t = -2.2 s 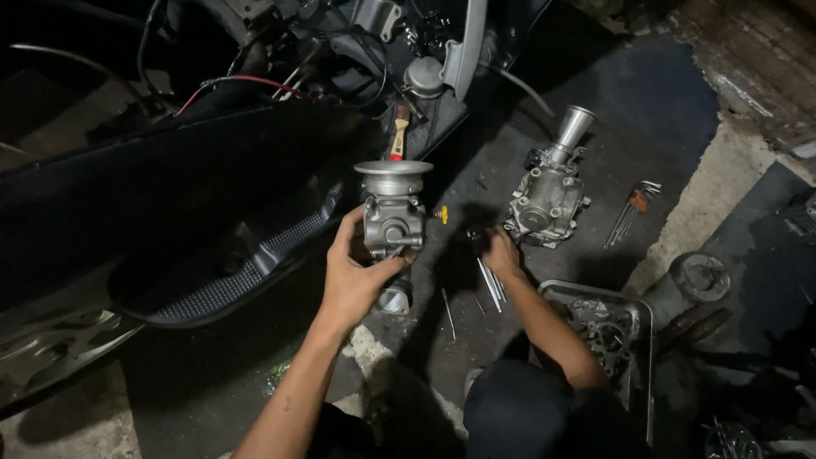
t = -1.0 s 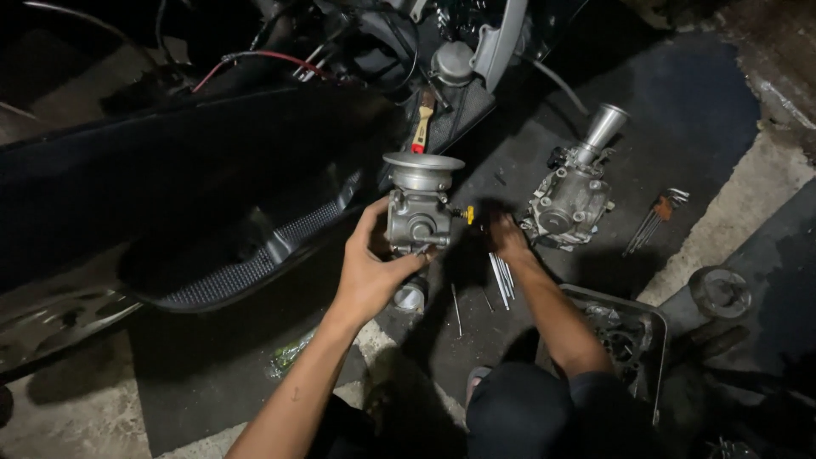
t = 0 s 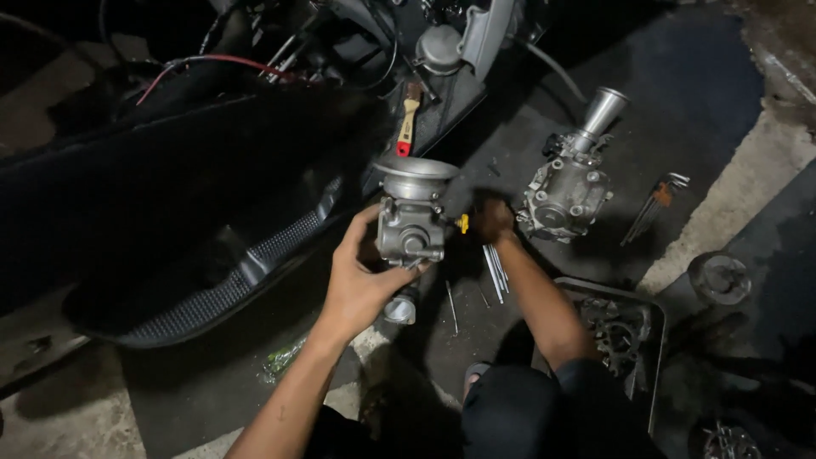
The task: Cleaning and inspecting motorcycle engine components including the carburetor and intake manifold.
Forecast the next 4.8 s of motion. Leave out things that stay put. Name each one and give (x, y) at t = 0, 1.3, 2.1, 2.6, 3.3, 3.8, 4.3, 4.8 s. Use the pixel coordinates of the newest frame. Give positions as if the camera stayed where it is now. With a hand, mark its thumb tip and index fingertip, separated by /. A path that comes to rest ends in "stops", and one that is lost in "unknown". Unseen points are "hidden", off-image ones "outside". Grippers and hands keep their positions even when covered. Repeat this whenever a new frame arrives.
silver carburetor with wide bell mouth and yellow knob: (412, 221) (405, 226) (403, 217) (386, 226) (383, 235) (387, 234) (400, 239) (393, 237)
small silver hex key: hidden (475, 181) (463, 194) (430, 238) (419, 240) (465, 193) (504, 220) (493, 184)
left hand: (428, 269)/(397, 206) (419, 273)/(389, 213) (423, 273)/(390, 207) (413, 286)/(366, 211) (406, 300)/(357, 218) (405, 298)/(358, 222) (411, 297)/(375, 226) (405, 289)/(370, 222)
right hand: (480, 210)/(485, 213) (464, 182)/(467, 190) (481, 210)/(468, 187) (452, 248)/(430, 235) (446, 254)/(423, 242) (486, 212)/(478, 201) (503, 205)/(508, 199) (484, 188)/(493, 187)

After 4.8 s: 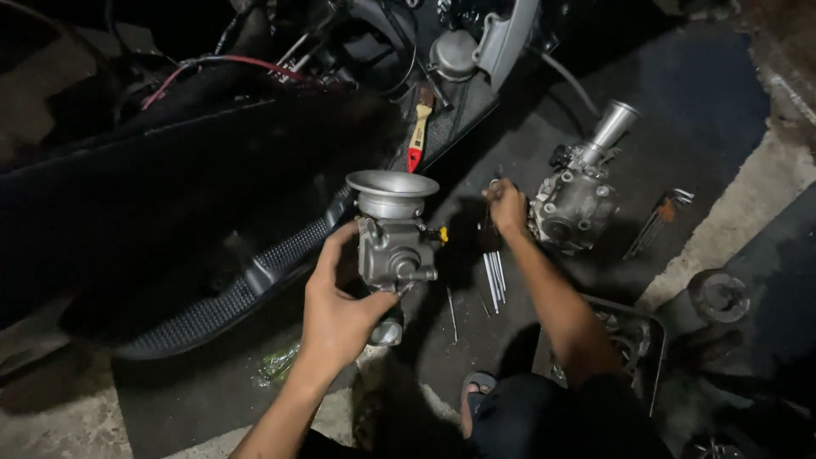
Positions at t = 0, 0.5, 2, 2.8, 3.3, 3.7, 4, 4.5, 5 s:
silver carburetor with wide bell mouth and yellow knob: (393, 240) (406, 246) (411, 246) (415, 245) (415, 244) (410, 240) (414, 239) (415, 243) (411, 226)
small silver hex key: hidden hidden hidden hidden hidden hidden (479, 199) (479, 177) (477, 176)
left hand: (403, 294)/(370, 224) (411, 297)/(379, 229) (415, 301)/(380, 226) (420, 300)/(387, 224) (415, 297)/(389, 223) (409, 296)/(386, 222) (407, 294)/(387, 223) (408, 293)/(390, 222) (413, 283)/(388, 211)
right hand: (484, 193)/(493, 192) (493, 184)/(486, 189) (496, 244)/(495, 224) (497, 226)/(500, 221) (486, 225)/(488, 234) (483, 215)/(487, 206) (477, 190)/(481, 196) (494, 150)/(490, 155) (486, 179)/(471, 161)

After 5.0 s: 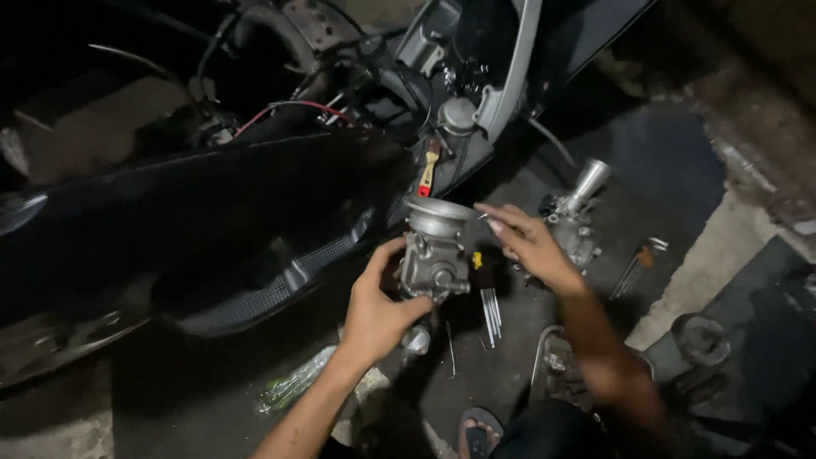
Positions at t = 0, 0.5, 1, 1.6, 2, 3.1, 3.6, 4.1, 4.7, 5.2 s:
silver carburetor with wide bell mouth and yellow knob: (436, 254) (435, 253) (435, 257) (434, 260) (435, 266) (432, 278) (429, 282) (432, 281) (435, 265) (425, 263)
small silver hex key: (487, 217) (483, 254) (472, 257) (468, 256) (469, 263) (464, 268) (466, 268) (467, 269) (466, 260) (458, 259)
left hand: (437, 302)/(416, 241) (439, 311)/(414, 246) (439, 316)/(411, 251) (439, 318)/(409, 253) (437, 320)/(406, 254) (442, 347)/(408, 269) (424, 355)/(411, 294) (426, 352)/(412, 293) (438, 316)/(406, 252) (427, 309)/(394, 248)
right hand: (495, 220)/(481, 205) (486, 255)/(475, 247) (482, 256)/(470, 251) (476, 257)/(468, 251) (489, 272)/(465, 259) (482, 271)/(470, 258) (488, 270)/(466, 257) (484, 272)/(472, 258) (472, 261)/(476, 262) (468, 257)/(458, 259)

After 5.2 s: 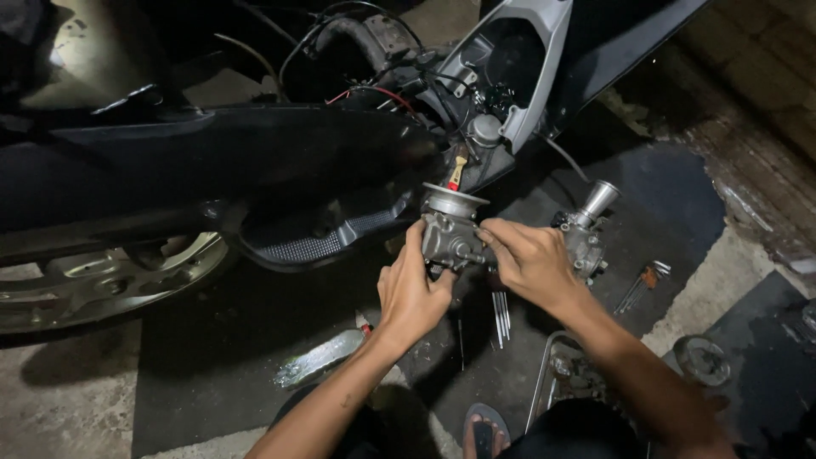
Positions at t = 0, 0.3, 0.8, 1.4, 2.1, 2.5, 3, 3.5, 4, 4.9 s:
silver carburetor with wide bell mouth and yellow knob: (451, 233) (455, 229) (457, 246) (465, 269) (471, 300) (473, 290) (470, 233) (473, 224) (471, 206) (438, 215)
small silver hex key: (481, 229) hidden hidden hidden hidden hidden (506, 243) hidden hidden hidden
left hand: (449, 272)/(425, 219) (450, 271)/(427, 219) (457, 296)/(440, 249) (465, 326)/(450, 279) (457, 358)/(455, 295) (474, 347)/(466, 287) (485, 278)/(453, 231) (476, 267)/(423, 218) (398, 221)/(419, 206) (429, 204)/(444, 202)
right hand: (490, 228)/(481, 230) (490, 230)/(482, 231) (489, 243)/(491, 240) (493, 262)/(496, 258) (502, 311)/(506, 304) (514, 258)/(526, 263) (518, 245)/(502, 247) (508, 236)/(510, 216) (514, 197)/(501, 180) (492, 188)/(480, 183)

